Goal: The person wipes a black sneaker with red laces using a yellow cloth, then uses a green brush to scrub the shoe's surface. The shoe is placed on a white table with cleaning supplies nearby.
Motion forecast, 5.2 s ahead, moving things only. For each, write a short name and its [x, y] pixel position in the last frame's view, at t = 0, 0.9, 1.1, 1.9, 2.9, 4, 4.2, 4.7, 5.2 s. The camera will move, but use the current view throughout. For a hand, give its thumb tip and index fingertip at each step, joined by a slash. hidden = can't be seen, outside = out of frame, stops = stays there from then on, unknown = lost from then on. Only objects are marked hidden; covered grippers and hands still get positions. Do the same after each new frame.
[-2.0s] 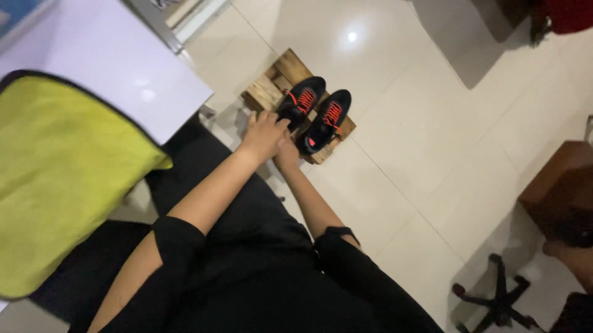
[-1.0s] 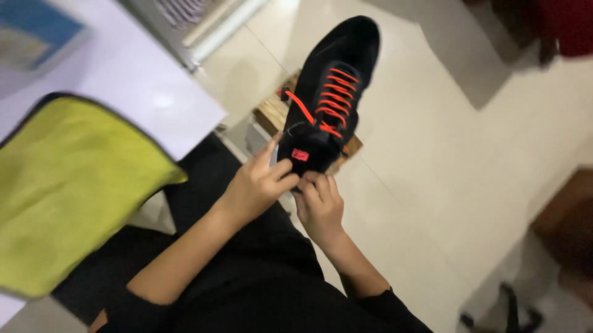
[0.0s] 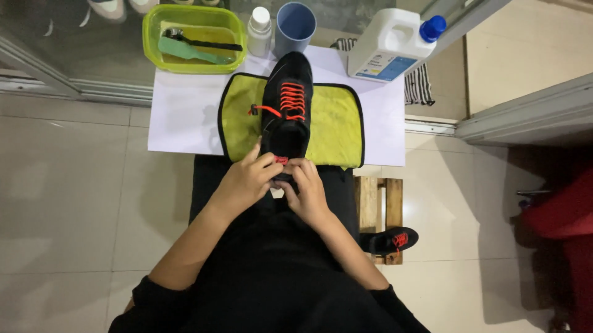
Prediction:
black sneaker with red laces: [286, 113] [294, 116] [291, 116] [277, 117] [273, 124] [279, 114] [280, 110] [283, 114] [278, 114]
green scrub brush: [190, 52] [190, 52] [190, 52] [190, 52] [191, 54] [211, 46] [215, 45] [220, 43] [256, 30]
left hand: [265, 179]/[279, 172] [301, 144]/[294, 127] [287, 133]/[292, 105] [266, 124]/[278, 105] [263, 124]/[271, 113] [258, 126]/[266, 128] [262, 125]/[268, 119] [259, 147]/[259, 136] [263, 127]/[258, 96]
right hand: [277, 181]/[284, 175] [345, 133]/[338, 122] [332, 109]/[327, 92] [279, 59]/[274, 45] [203, 64]/[209, 50] [234, 70]/[226, 54] [232, 72]/[227, 57] [233, 79]/[231, 52] [276, 57]/[266, 40]

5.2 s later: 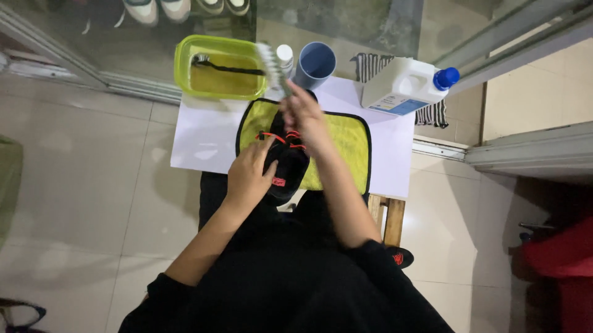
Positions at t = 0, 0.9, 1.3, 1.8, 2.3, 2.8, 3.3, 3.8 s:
black sneaker with red laces: [290, 152] [292, 145] [294, 139] [317, 142] [315, 139] [319, 138] stops
green scrub brush: [279, 78] [322, 137] [341, 145] [343, 158] [323, 161] [317, 184] [320, 179] [319, 152]
left hand: [275, 160]/[274, 135] [281, 160]/[278, 154] [319, 182]/[298, 168] [308, 159]/[306, 149] [301, 147]/[302, 158] [302, 142]/[311, 148] [298, 139]/[306, 151] [300, 135]/[305, 149]
right hand: [295, 100]/[288, 82] [329, 155]/[326, 139] [346, 159]/[340, 143] [342, 180]/[347, 161] [325, 185]/[325, 166] [321, 208]/[317, 190] [323, 202]/[320, 183] [323, 175]/[320, 156]

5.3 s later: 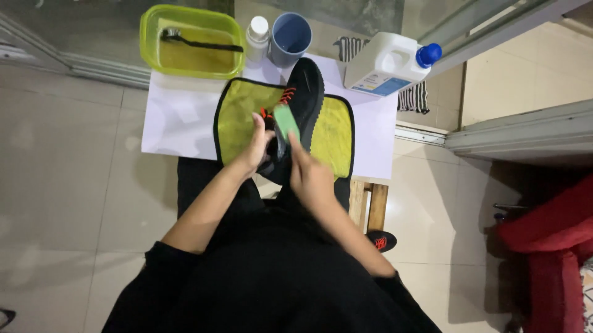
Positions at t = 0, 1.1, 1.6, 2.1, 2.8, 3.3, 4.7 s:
green scrub brush: [290, 131] [294, 164] [279, 125] [269, 111] [287, 145] [281, 151] [273, 171]
left hand: [255, 114]/[293, 135] [277, 141]/[268, 135] [276, 153]/[270, 134] [269, 150]/[266, 131] [268, 152]/[264, 131] [256, 145]/[263, 136] [237, 135]/[265, 133]
right hand: [294, 158]/[288, 134] [299, 192]/[292, 170] [285, 154]/[278, 130] [276, 136]/[270, 115] [296, 170]/[287, 149] [286, 179]/[279, 158] [275, 198]/[269, 175]

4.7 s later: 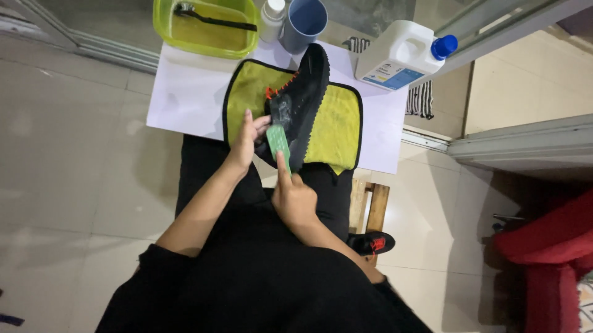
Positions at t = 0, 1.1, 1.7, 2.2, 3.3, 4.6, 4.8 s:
black sneaker with red laces: [297, 106] [296, 108] [299, 114] [302, 113] [303, 116] [297, 123] [291, 124]
green scrub brush: [281, 150] [291, 121] [302, 153] [295, 151] [298, 138] [316, 82] [238, 37]
left hand: [245, 112]/[273, 115] [244, 112]/[272, 116] [281, 134]/[274, 122] [279, 133]/[278, 123] [279, 130]/[276, 119] [290, 124]/[282, 111] [283, 113]/[271, 104]
right hand: [281, 179]/[276, 154] [293, 145]/[290, 122] [312, 175]/[304, 157] [300, 177]/[294, 155] [307, 160]/[298, 139] [322, 108]/[320, 85] [251, 55]/[242, 46]

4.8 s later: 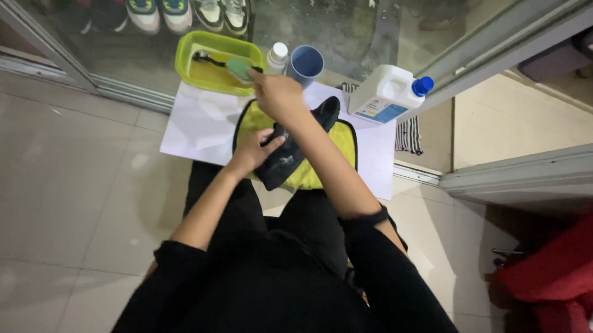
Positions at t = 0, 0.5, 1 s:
black sneaker with red laces: [292, 148] [304, 133] [295, 141]
green scrub brush: [248, 73] [240, 75] [306, 109]
left hand: [285, 137]/[273, 131] [289, 169]/[273, 139] [286, 182]/[266, 139]
right hand: [259, 87]/[251, 80] [250, 92]/[248, 91] [312, 126]/[310, 111]

